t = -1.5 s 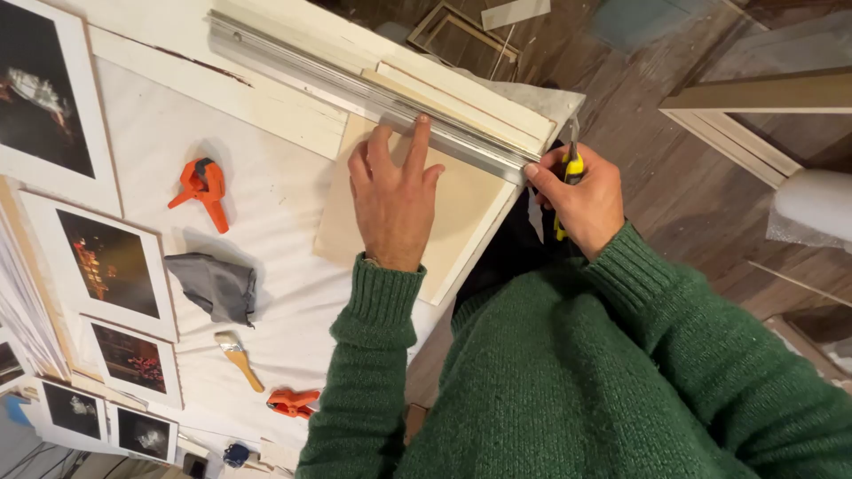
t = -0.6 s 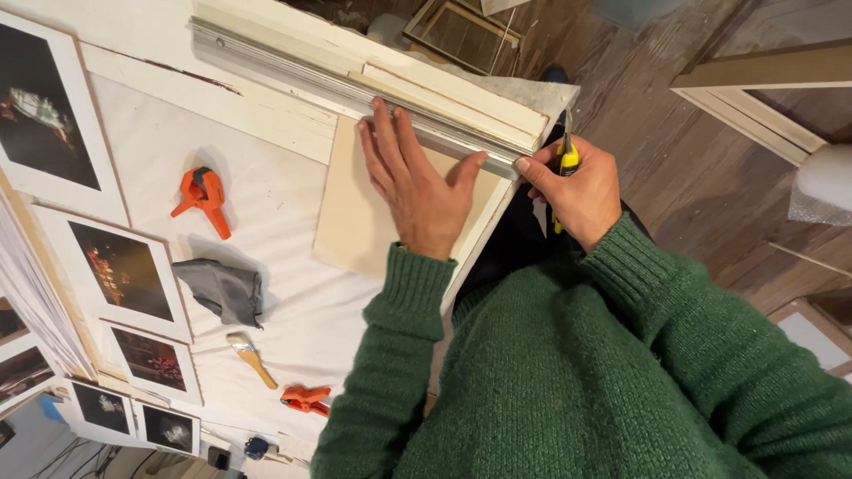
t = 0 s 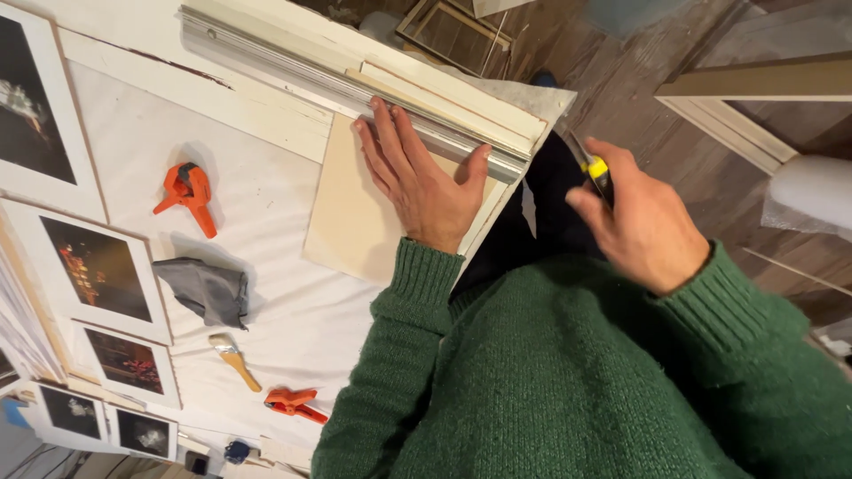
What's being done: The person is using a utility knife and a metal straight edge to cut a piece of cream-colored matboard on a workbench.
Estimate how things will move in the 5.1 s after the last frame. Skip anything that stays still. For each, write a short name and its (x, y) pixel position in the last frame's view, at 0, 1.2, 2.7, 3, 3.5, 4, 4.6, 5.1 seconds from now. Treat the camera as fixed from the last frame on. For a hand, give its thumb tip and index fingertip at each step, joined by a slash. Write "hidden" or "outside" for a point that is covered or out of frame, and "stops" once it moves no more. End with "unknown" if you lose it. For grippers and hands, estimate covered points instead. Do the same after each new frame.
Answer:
yellow and black utility knife: (600, 178) (567, 181) (419, 107) (421, 106) (417, 106) (513, 131) (568, 168) (568, 173)
left hand: (486, 144)/(392, 109) (495, 172)/(395, 110) (476, 163)/(383, 107) (482, 167)/(387, 106) (482, 169)/(384, 105) (489, 174)/(388, 107) (494, 176)/(394, 106) (497, 175)/(396, 106)
right hand: (576, 198)/(594, 142) (568, 205)/(562, 158) (426, 131)/(413, 82) (427, 125)/(419, 78) (425, 126)/(417, 83) (514, 151)/(514, 107) (570, 190)/(569, 145) (571, 195)/(565, 148)

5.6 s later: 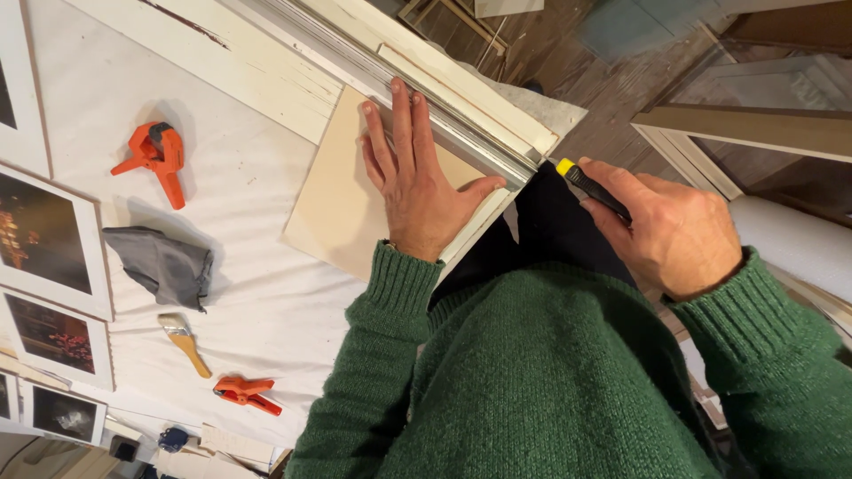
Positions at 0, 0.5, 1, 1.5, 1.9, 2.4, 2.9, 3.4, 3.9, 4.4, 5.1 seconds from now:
yellow and black utility knife: (588, 186) (587, 186) (595, 187) (585, 191) (578, 192) (577, 194) (564, 156) (438, 100) (436, 94) (435, 95) (568, 182)
left hand: (506, 183)/(413, 98) (507, 181)/(414, 98) (505, 184)/(417, 101) (504, 186)/(457, 107) (503, 185)/(456, 104) (505, 182)/(414, 103) (502, 180)/(412, 100) (487, 168)/(405, 100) (494, 179)/(407, 100) (491, 178)/(408, 100) (494, 177)/(412, 106)
right hand: (587, 207)/(587, 163) (587, 206)/(588, 163) (593, 207)/(598, 163) (584, 214)/(586, 168) (577, 216)/(578, 169) (577, 216)/(577, 172) (562, 179)/(569, 131) (442, 123)/(436, 71) (441, 117)/(437, 69) (441, 116)/(435, 70) (565, 202)/(569, 157)

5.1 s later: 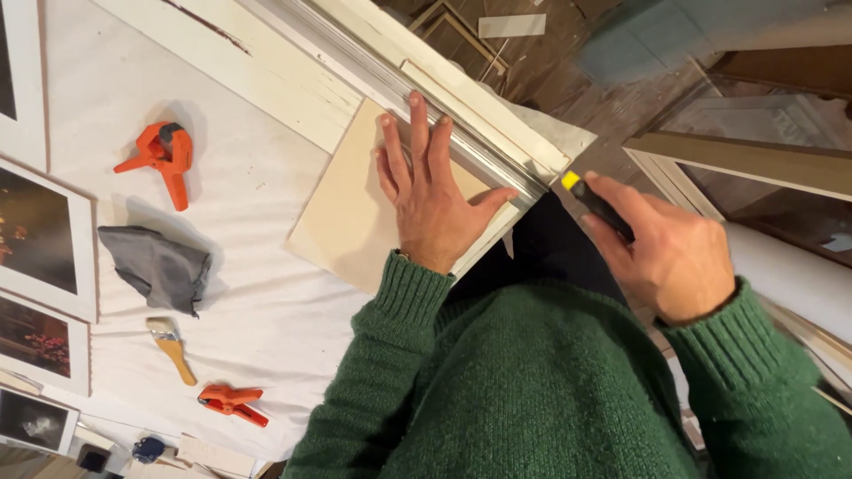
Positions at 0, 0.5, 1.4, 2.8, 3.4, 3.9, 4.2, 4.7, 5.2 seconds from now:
yellow and black utility knife: (592, 201) (588, 211) (586, 207) (464, 114) (611, 187) (524, 160) (430, 125) (410, 108) (409, 108)
metal straight edge: (395, 90) (395, 90) (395, 90) (386, 88) (377, 95) (376, 101) (369, 95) stops
left hand: (515, 192)/(441, 118) (516, 190)/(440, 119) (515, 197)/(442, 119) (504, 186)/(432, 111) (513, 184)/(418, 121) (511, 176)/(396, 116) (518, 180)/(397, 110) stops
right hand: (589, 220)/(595, 177) (587, 234)/(588, 189) (589, 229)/(587, 186) (465, 135)/(467, 90) (607, 210)/(615, 160) (535, 177)/(505, 137) (447, 141)/(406, 101) (432, 122)/(389, 85) (428, 123)/(391, 86)

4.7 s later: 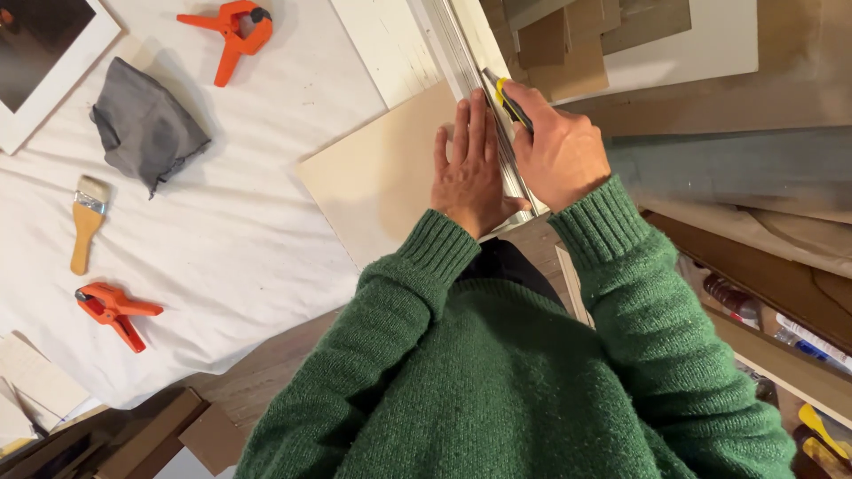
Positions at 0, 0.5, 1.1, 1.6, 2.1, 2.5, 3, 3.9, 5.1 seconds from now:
yellow and black utility knife: (511, 106) (509, 106) (579, 259) (548, 144) (508, 105) (525, 139) (596, 268) (517, 102) (515, 105)
right hand: (519, 126)/(509, 81) (516, 125)/(508, 84) (588, 270)/(577, 234) (550, 164)/(548, 121) (516, 128)/(508, 81) (532, 155)/(524, 115) (594, 291)/(587, 259) (523, 123)/(517, 79) (519, 125)/(514, 81)

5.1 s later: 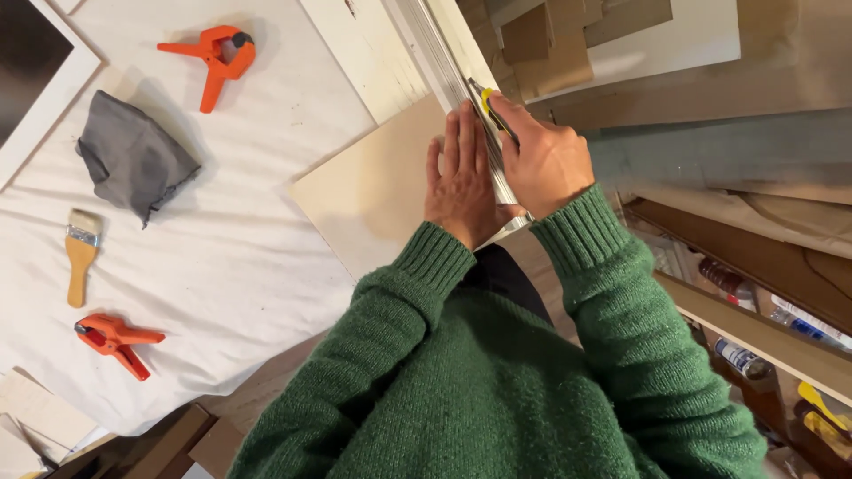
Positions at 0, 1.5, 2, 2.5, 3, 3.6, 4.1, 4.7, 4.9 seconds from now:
yellow and black utility knife: (497, 114) (490, 110) (553, 232) (559, 190) (499, 107) (567, 257) (528, 143) (493, 96) (538, 191)
right hand: (502, 134)/(494, 92) (495, 127)/(488, 86) (559, 247)/(549, 213) (558, 205)/(557, 169) (505, 125)/(497, 86) (580, 267)/(565, 230) (530, 161)/(527, 122) (501, 117)/(490, 78) (546, 204)/(533, 177)

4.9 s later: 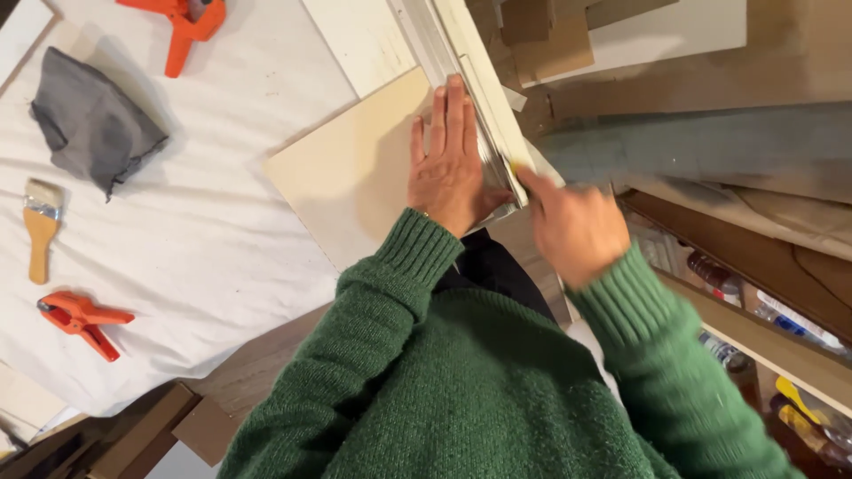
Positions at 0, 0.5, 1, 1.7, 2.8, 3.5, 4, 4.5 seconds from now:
yellow and black utility knife: (524, 184) (574, 200) (484, 94) (581, 272) (554, 155) (215, 272) (208, 292) (208, 292)
metal straight edge: (443, 68) (451, 75) (441, 81) (438, 81) (436, 85) (417, 96) stops
cream matboard sheet: (382, 169) (382, 169) (382, 169) (382, 169) (382, 169) (382, 169) (382, 169) (403, 176)
thin cream matboard strip: hidden hidden hidden hidden (487, 139) (487, 139) (487, 139) (518, 111)
left hand: (513, 206)/(458, 98) (513, 201)/(460, 97) (514, 201)/(460, 93) (519, 196)/(464, 101) (514, 190)/(458, 101) (235, 269)/(201, 267) (291, 248)/(287, 242) (307, 235)/(313, 230)
right hand: (532, 198)/(520, 169) (568, 218)/(579, 201) (488, 115)/(482, 66) (585, 293)/(582, 257) (541, 170)/(545, 159) (496, 226)/(489, 206) (519, 171)/(524, 145) (535, 148)/(543, 125)

